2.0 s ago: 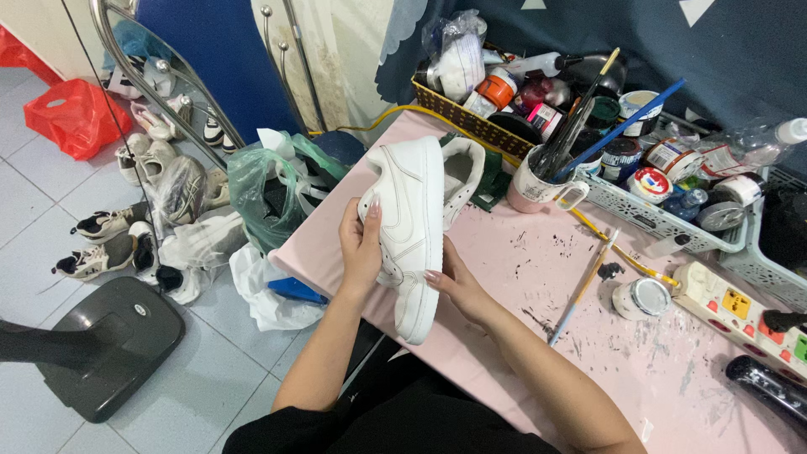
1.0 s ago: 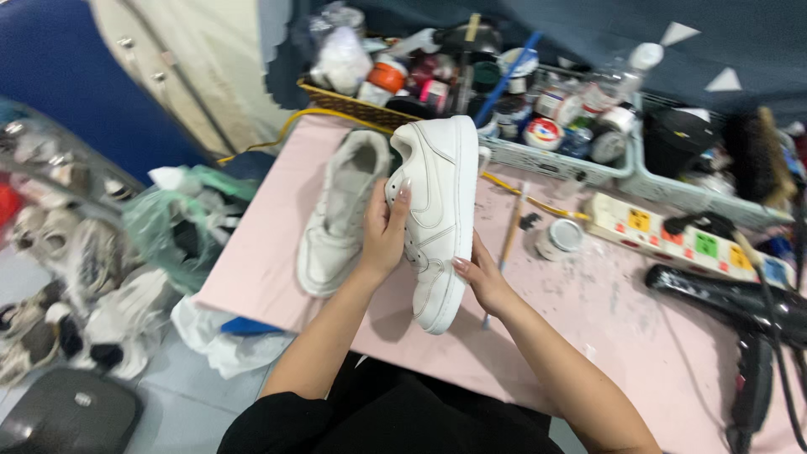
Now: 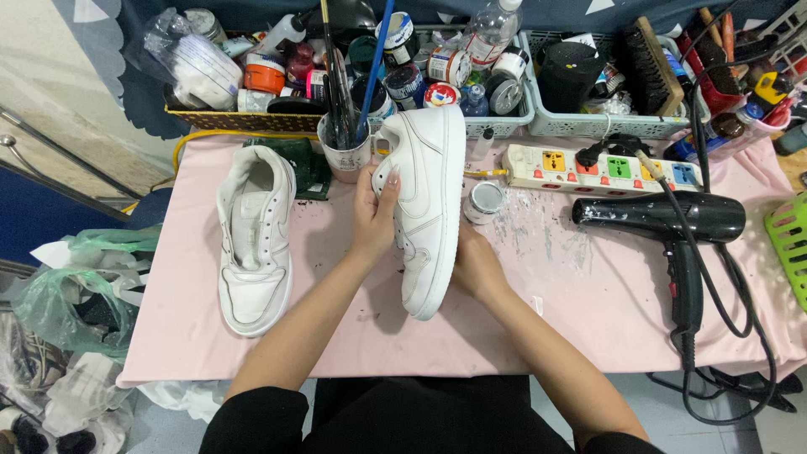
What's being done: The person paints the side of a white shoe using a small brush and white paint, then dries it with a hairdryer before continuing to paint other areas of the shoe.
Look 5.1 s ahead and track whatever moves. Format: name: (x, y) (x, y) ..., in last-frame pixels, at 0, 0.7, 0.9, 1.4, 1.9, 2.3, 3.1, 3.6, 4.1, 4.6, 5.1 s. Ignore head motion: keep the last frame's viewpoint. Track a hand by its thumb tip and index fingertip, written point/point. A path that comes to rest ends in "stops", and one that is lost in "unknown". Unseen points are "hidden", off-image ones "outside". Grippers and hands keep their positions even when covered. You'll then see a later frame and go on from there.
white sneaker: (427, 204) (424, 209) (426, 209) (425, 219) (426, 218) (426, 218) (429, 219) (436, 220) (432, 217) (434, 221) (435, 223)
paintbrush with wood and light blue handle: hidden (498, 260) (549, 260) (629, 190) (550, 183) (561, 193) (568, 216) (589, 207) (631, 233) (583, 326) (549, 388)
left hand: (393, 178)/(398, 173) (398, 184)/(399, 185) (402, 182)/(401, 186) (404, 184)/(403, 179) (417, 194)/(407, 179) (421, 199)/(407, 178) (422, 197)/(408, 177) (440, 225)/(395, 180) (437, 233)/(385, 177) (438, 240)/(389, 179) (440, 243)/(390, 181)
right hand: (438, 253)/(443, 227) (509, 264)/(487, 240) (530, 252)/(537, 243) (565, 192)/(561, 189) (517, 197)/(525, 191) (522, 202)/(529, 197) (534, 202)/(532, 203) (545, 198)/(538, 202) (582, 217)/(583, 212) (526, 308)/(539, 306) (502, 328)/(520, 332)

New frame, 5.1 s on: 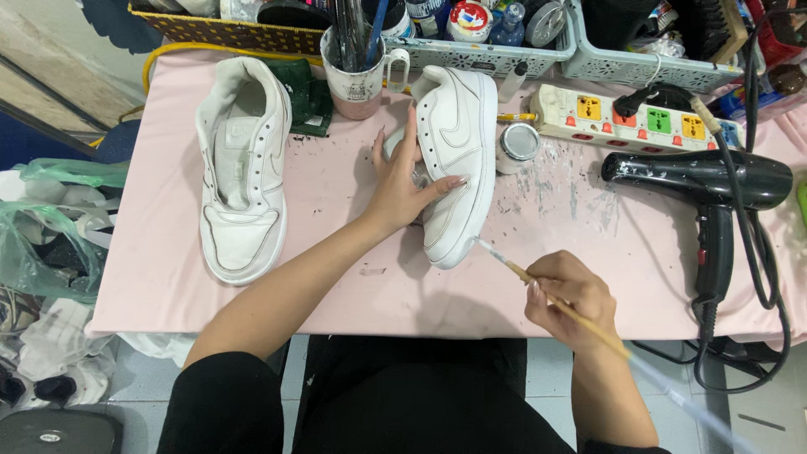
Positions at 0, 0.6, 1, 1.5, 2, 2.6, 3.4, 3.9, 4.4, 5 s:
white sneaker: (456, 161) (458, 161) (461, 165) (462, 162) (483, 72) (466, 60) stops
paintbrush with wood and light blue handle: (613, 342) (647, 319) (609, 151) (607, 132) (651, 145) (689, 182) (569, 269) (555, 271) (566, 266) (565, 276)
left hand: (460, 184)/(408, 108) (464, 183)/(411, 106) (464, 187)/(430, 136) (457, 170)/(447, 147) (467, 109)/(458, 102) (465, 96)/(451, 83) (462, 92)/(449, 80) stops
right hand: (528, 280)/(551, 284) (562, 254)/(590, 254) (539, 153)/(551, 145) (543, 144)/(556, 136) (563, 138)/(574, 137) (582, 157)/(597, 161) (495, 217)/(515, 215) (487, 220)/(513, 219) (509, 201)/(527, 211) (497, 218)/(516, 225)

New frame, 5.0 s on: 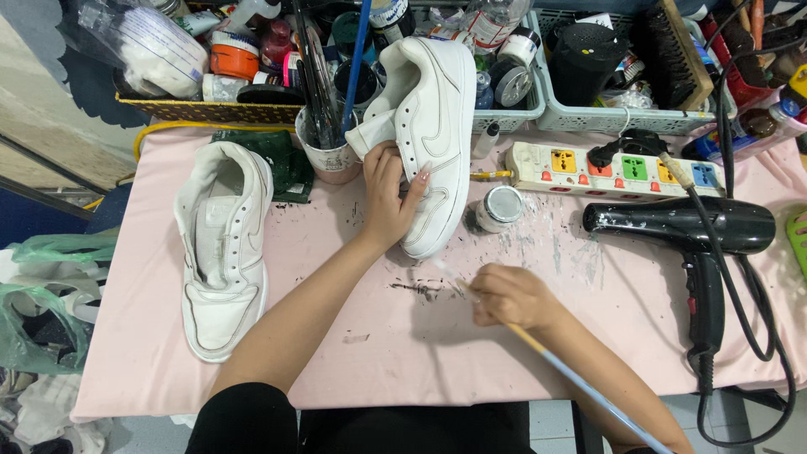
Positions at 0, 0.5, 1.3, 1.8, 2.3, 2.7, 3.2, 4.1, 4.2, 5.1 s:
white sneaker: (431, 143) (431, 142) (432, 150) (434, 159) (433, 159) (433, 159) (437, 158) stops
paintbrush with wood and light blue handle: (545, 353) (552, 351) (675, 282) (590, 193) (586, 226) (584, 223) (648, 282) (574, 355) (572, 346) (668, 317)
left hand: (427, 174)/(416, 157) (427, 173)/(415, 155) (422, 178)/(416, 169) (422, 186)/(417, 176) (422, 188)/(416, 179) (422, 187)/(415, 179) (423, 185)/(418, 172) stops
right hand: (474, 290)/(492, 301) (475, 297)/(485, 293) (581, 215)/(595, 217) (529, 214)/(540, 211) (527, 214)/(541, 208) (528, 212)/(541, 208) (534, 258)/(551, 259) (494, 293)/(504, 299) (502, 286)/(510, 294) (570, 247)/(584, 253)

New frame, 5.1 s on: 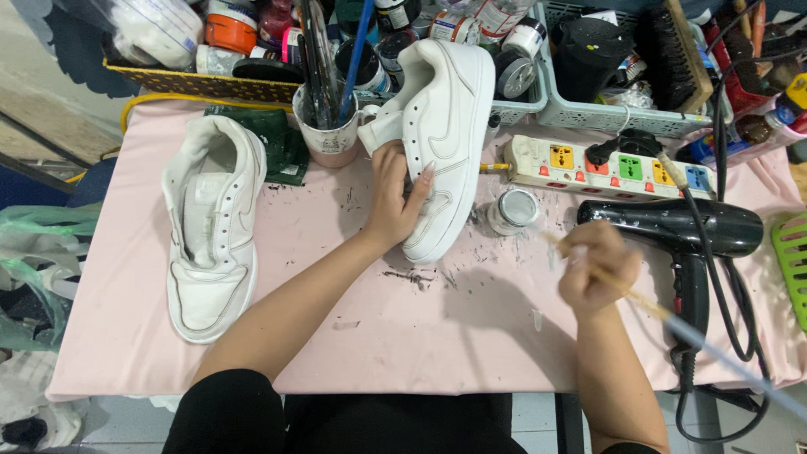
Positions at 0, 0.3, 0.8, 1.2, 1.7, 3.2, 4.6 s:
paintbrush with wood and light blue handle: (666, 317) (661, 204) (676, 210) (686, 208) (640, 203) (493, 254) (529, 247)
small jar of white paint: (513, 212) (513, 212) (513, 212) (513, 212) (513, 212) (398, 180) (394, 178)
left hand: (431, 172)/(425, 156) (425, 172)/(399, 136) (413, 184)/(390, 137) (427, 190)/(394, 137) (435, 183)/(400, 131) (414, 201)/(392, 145) (412, 200)/(390, 146)
right hand: (571, 243)/(585, 250) (564, 205)/(571, 206) (569, 203)/(576, 208) (580, 200)/(586, 204) (556, 200)/(561, 199) (411, 216)/(411, 201) (414, 205)/(414, 195)

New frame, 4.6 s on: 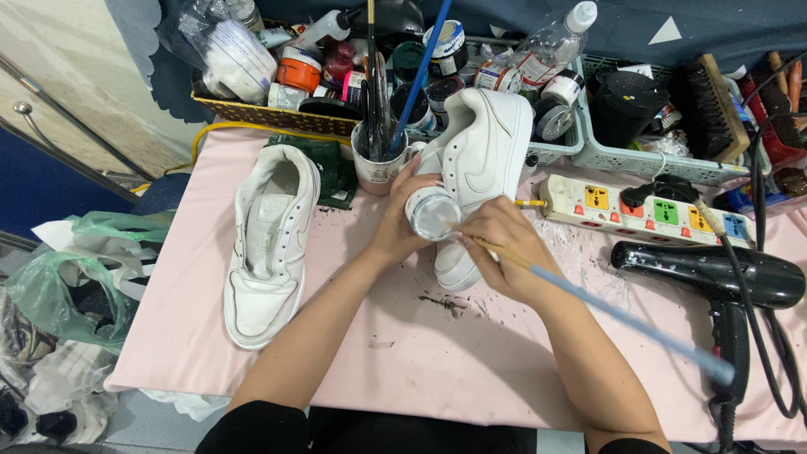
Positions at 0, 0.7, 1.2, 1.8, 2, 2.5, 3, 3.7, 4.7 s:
paintbrush with wood and light blue handle: (567, 288) (695, 239) (640, 362) (582, 387) (577, 394) (555, 402) (550, 403) (584, 382) (625, 341)
right hand: (457, 240)/(459, 231) (623, 223)/(624, 227) (543, 291)/(551, 295) (524, 309)/(532, 321) (506, 331)/(512, 335) (497, 337)/(512, 342) (500, 333)/(516, 351) (499, 327)/(508, 330) (537, 301)/(544, 298)

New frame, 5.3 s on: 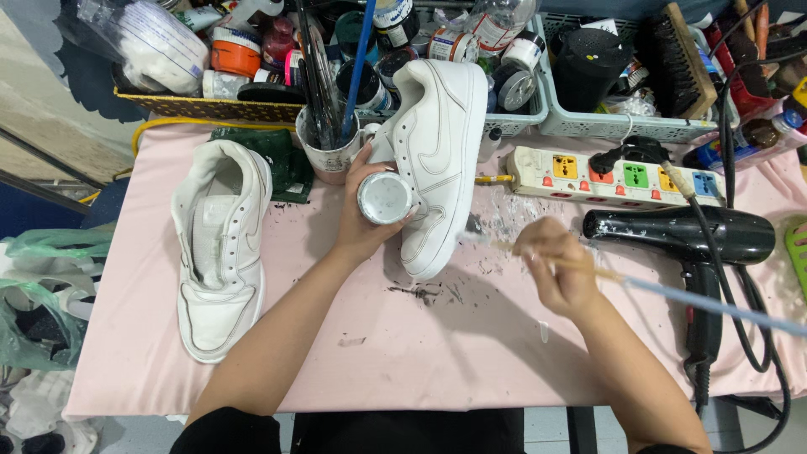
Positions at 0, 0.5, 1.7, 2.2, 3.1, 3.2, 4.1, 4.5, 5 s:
paintbrush with wood and light blue handle: (624, 280) (624, 275) (634, 239) (647, 217) (638, 232) (653, 219) (620, 329) (530, 260) (507, 275)
right hand: (519, 249)/(525, 249) (519, 255)/(523, 254) (537, 196)/(547, 197) (538, 193)/(549, 194) (530, 210)/(542, 214) (539, 199)/(546, 203) (529, 273)/(538, 276) (507, 230)/(499, 212) (649, 286)/(711, 270)

